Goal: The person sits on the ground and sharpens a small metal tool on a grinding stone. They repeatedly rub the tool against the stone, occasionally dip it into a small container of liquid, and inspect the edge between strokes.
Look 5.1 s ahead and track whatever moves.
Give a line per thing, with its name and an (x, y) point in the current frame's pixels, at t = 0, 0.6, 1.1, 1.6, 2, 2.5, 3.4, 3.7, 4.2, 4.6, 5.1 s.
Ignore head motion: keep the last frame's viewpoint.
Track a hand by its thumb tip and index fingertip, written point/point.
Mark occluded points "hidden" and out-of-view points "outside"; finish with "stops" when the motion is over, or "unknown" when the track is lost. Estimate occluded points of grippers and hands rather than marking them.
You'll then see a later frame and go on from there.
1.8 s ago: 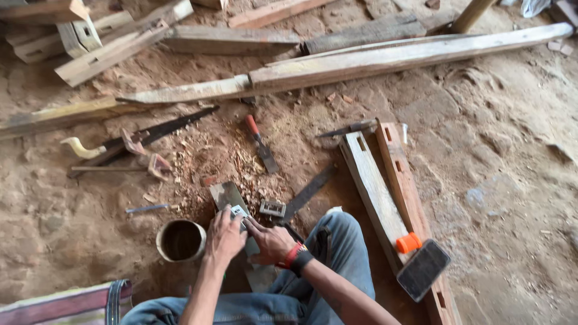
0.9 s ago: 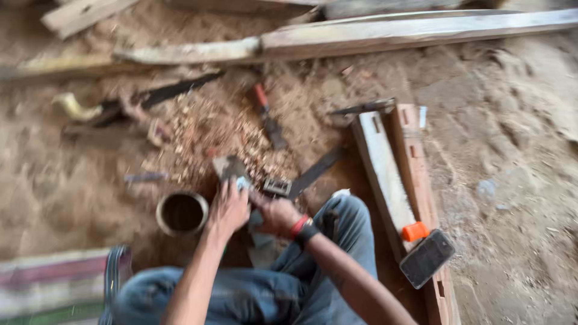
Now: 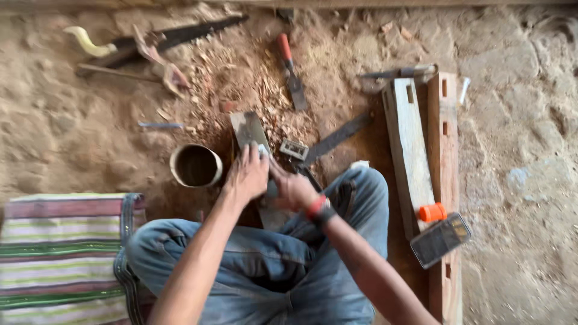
silver metal blade-sharpening jig: (263, 156) (259, 149) (259, 152) (261, 156) (260, 150) (259, 151) (257, 150) (268, 195) (267, 187) (269, 191) (271, 193)
left hand: (260, 168)/(261, 154) (257, 166)/(259, 148) (256, 167)/(259, 148) (263, 172)/(259, 153) (258, 168)/(258, 154) (258, 166)/(257, 155) (258, 163)/(256, 151) (265, 212)/(264, 191) (264, 201)/(263, 182) (269, 201)/(266, 187) (268, 204)/(267, 189)
right hand: (268, 203)/(270, 157) (263, 194)/(266, 151) (264, 197)/(267, 154) (267, 204)/(267, 159) (265, 199)/(267, 155) (261, 201)/(268, 156) (262, 199)/(264, 156) (262, 243)/(272, 193) (265, 239)/(271, 189) (271, 244)/(274, 194) (272, 245)/(275, 198)

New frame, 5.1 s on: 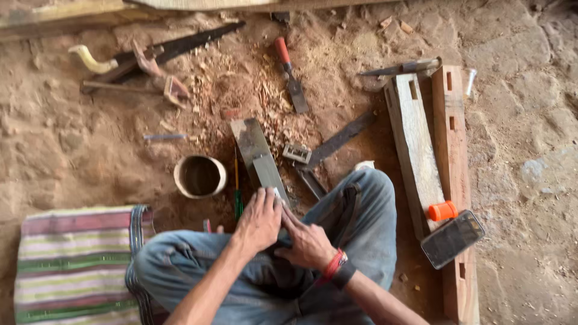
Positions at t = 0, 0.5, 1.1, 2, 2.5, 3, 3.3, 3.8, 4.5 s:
silver metal blade-sharpening jig: (276, 198) (277, 198) (264, 165) (270, 179) (267, 172) (266, 169) (275, 200) (276, 201) (226, 159)
left hand: (274, 209)/(273, 194) (271, 213)/(272, 193) (262, 178)/(259, 166) (266, 196)/(266, 179) (265, 190)/(263, 173) (265, 186)/(264, 170) (273, 212)/(271, 196) (274, 216)/(273, 199) (198, 158)/(221, 147)
right hand: (280, 250)/(281, 202) (267, 248)/(279, 198) (261, 215)/(270, 168) (273, 225)/(274, 184) (264, 225)/(271, 177) (265, 221)/(268, 173) (276, 257)/(280, 205) (277, 259)/(281, 209) (329, 152)/(322, 138)

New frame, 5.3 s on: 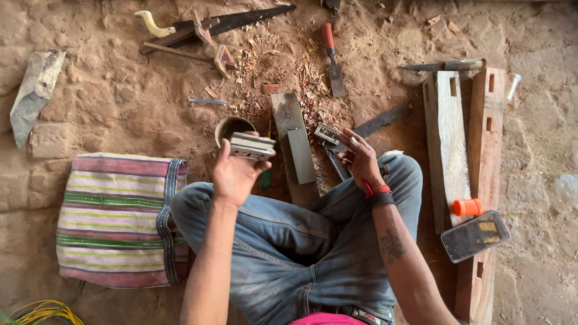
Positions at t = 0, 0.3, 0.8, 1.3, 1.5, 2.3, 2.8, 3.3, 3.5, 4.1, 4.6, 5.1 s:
silver metal blade-sharpening jig: (252, 146) (225, 134) hidden hidden hidden (231, 135) (208, 128) (194, 121) (210, 124) (277, 142) (299, 160) (307, 168)
left hand: (228, 145)/(253, 136) (234, 138)/(229, 131) (234, 137)/(233, 133) (234, 149)/(232, 140) (235, 147)/(232, 138) (231, 145)/(221, 136) (209, 138)/(198, 128) (192, 133)/(184, 121) (207, 132)/(201, 121) (275, 148)/(270, 138) (297, 164)/(296, 149) (296, 176)/(305, 169)
right hand: (355, 140)/(346, 130) (351, 142)/(343, 131) (344, 145)/(338, 134) (341, 147)/(336, 136) (342, 148)/(336, 136) (342, 146)/(336, 135) (342, 144)/(334, 135) (342, 144)/(334, 135) (341, 144)/(335, 135) (340, 146)/(334, 136) (317, 158)/(311, 143) (312, 166)/(309, 167)

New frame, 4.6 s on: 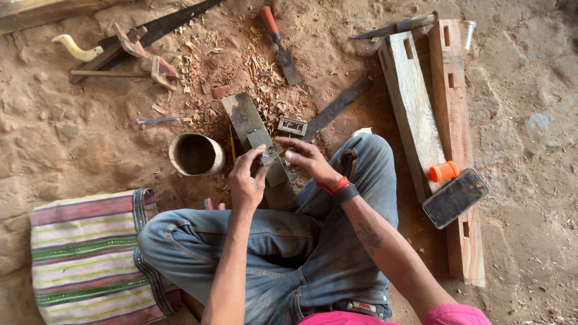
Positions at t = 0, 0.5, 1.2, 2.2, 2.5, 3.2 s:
silver metal blade-sharpening jig: (268, 160) (280, 165) (271, 164) (282, 174) (277, 172) (274, 171)
left hand: (268, 164)/(262, 150) (269, 176)/(276, 169) (261, 174)/(269, 168) (272, 183)/(277, 176) (269, 182)/(272, 175) (268, 180)/(272, 174)
right hand: (287, 154)/(278, 138) (285, 161)/(283, 162) (289, 167)/(278, 156) (288, 152)/(283, 153) (287, 161)/(278, 153) (288, 165)/(277, 156)

